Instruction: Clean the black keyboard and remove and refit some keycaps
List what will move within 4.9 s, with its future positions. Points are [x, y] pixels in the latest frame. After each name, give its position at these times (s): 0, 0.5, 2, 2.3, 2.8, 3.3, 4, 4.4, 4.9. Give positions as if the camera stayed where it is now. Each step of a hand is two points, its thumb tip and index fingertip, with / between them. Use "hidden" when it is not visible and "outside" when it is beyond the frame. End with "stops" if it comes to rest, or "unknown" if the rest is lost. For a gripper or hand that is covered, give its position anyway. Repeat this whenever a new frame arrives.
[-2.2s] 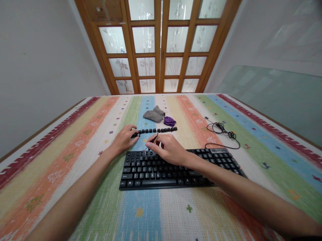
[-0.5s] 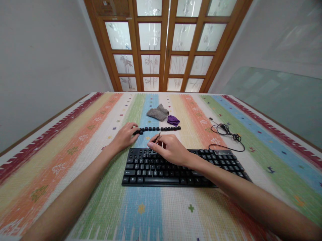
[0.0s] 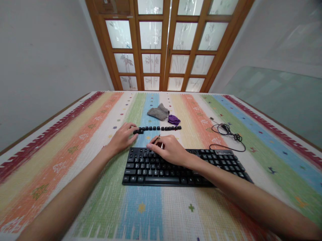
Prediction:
wire keycap puller: [154, 142] [148, 144] [148, 136] [151, 137] [150, 138] [150, 135] [154, 137] [157, 137] [160, 137]
black keycap: hidden hidden [148, 149] [147, 148] [143, 147] [141, 145] [145, 145] [147, 137] [146, 132]
left hand: [137, 135]/[139, 132] [139, 143]/[140, 144] [139, 143]/[139, 146] [139, 143]/[140, 145] [142, 148]/[142, 147] [142, 145]/[143, 138] [145, 148]/[146, 145] [147, 139]/[146, 135] [146, 134]/[147, 132]
right hand: [147, 146]/[149, 150] [143, 150]/[145, 152] [142, 137]/[146, 146] [146, 132]/[147, 140] [147, 132]/[147, 140] [147, 133]/[147, 140] [150, 135]/[151, 142] [152, 135]/[153, 141] [154, 135]/[155, 141]

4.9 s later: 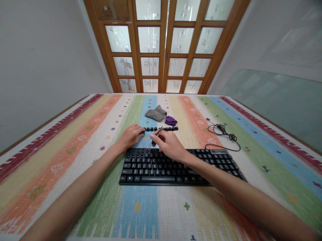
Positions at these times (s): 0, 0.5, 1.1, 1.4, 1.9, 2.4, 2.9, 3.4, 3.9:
wire keycap puller: [156, 137] [155, 138] [154, 142] [146, 149] [149, 140] [152, 138] [155, 137] [159, 138] [158, 137]
left hand: [144, 134]/[145, 133] [143, 134]/[144, 135] [140, 142]/[141, 142] [140, 144]/[140, 145] [139, 146]/[140, 146] [140, 146]/[141, 147] [149, 153]/[150, 144] [149, 152]/[149, 148] [148, 148]/[148, 144]
right hand: [150, 135]/[152, 141] [149, 138]/[152, 145] [148, 144]/[150, 150] [141, 153]/[143, 155] [143, 142]/[147, 147] [147, 134]/[149, 143] [151, 135]/[152, 143] [156, 137]/[156, 144] [155, 135]/[156, 143]

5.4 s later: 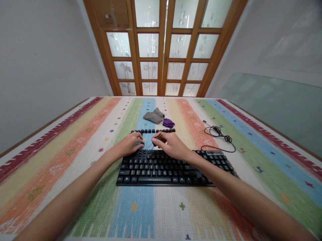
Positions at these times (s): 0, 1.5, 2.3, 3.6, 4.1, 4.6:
black keycap: [142, 141] [144, 135] stops
left hand: [143, 146]/[143, 146] [144, 136]/[145, 136] [138, 145]/[139, 145] [136, 148]/[137, 149] [144, 150]/[146, 144] [149, 154]/[150, 148]
right hand: [152, 140]/[152, 143] [154, 144]/[154, 147] [149, 147]/[154, 151] [150, 138]/[157, 147] [154, 140]/[154, 142] [155, 140]/[156, 144]

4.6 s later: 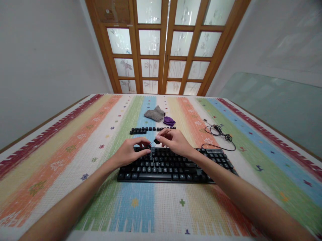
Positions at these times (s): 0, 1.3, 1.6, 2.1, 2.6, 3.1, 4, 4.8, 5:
wire keycap puller: [159, 139] [162, 141] [161, 140] [163, 139] [162, 141] [156, 139] [162, 135] [165, 134] [166, 135]
black keycap: [149, 147] [148, 132] [148, 132] [148, 132] [148, 132] [148, 133] hidden hidden hidden
left hand: [150, 151]/[151, 145] [148, 133]/[150, 134] [148, 132]/[150, 133] [147, 133]/[149, 133] [147, 133]/[149, 134] [146, 134]/[146, 133] [157, 147]/[157, 140] [158, 141]/[156, 141] [158, 142]/[156, 142]
right hand: [156, 137]/[157, 141] [155, 144]/[157, 147] [154, 143]/[157, 147] [156, 140]/[158, 145] [154, 143]/[156, 149] [149, 141]/[154, 148] [160, 132]/[159, 138] [161, 133]/[162, 137] [162, 133]/[162, 138]

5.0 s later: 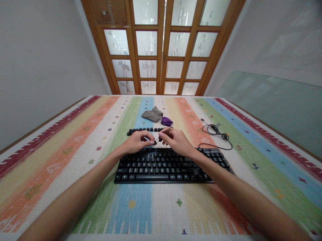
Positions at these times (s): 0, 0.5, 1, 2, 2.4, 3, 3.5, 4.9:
wire keycap puller: [163, 135] [161, 136] [163, 134] [166, 140] [167, 142] [151, 148] [160, 141] [157, 139]
black keycap: [155, 143] [153, 140] [152, 139] [148, 141] [148, 141] [148, 140] [149, 133] [149, 133]
left hand: [155, 143]/[153, 143] [152, 140]/[152, 140] [151, 139]/[150, 140] [148, 141]/[149, 142] [149, 140]/[149, 140] [146, 142]/[149, 141] [148, 136]/[149, 135] [148, 133]/[149, 134]
right hand: [158, 134]/[159, 139] [160, 137]/[157, 137] [159, 134]/[158, 136] [158, 140]/[162, 146] [161, 144]/[162, 148] [148, 153]/[152, 152] [154, 145]/[158, 152] [152, 142]/[156, 149]

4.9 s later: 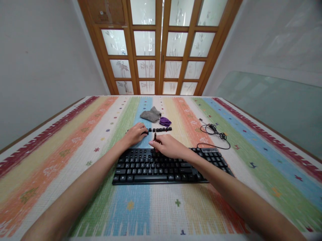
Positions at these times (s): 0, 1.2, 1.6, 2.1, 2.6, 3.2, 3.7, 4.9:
wire keycap puller: [155, 140] [163, 133] [165, 133] [165, 135] [168, 134] [171, 135] [171, 136] [171, 139]
left hand: [146, 134]/[147, 135] [155, 146]/[156, 142] [156, 147]/[155, 144] [157, 146]/[157, 143] [156, 145]/[157, 146] [154, 139]/[158, 139] [153, 145]/[158, 149] [154, 142]/[158, 142]
right hand: [150, 143]/[155, 149] [160, 127]/[159, 133] [162, 128]/[160, 135] [161, 133]/[161, 139] [165, 132]/[166, 139] [168, 134]/[167, 140] [167, 135]/[167, 142] [167, 139]/[167, 146]

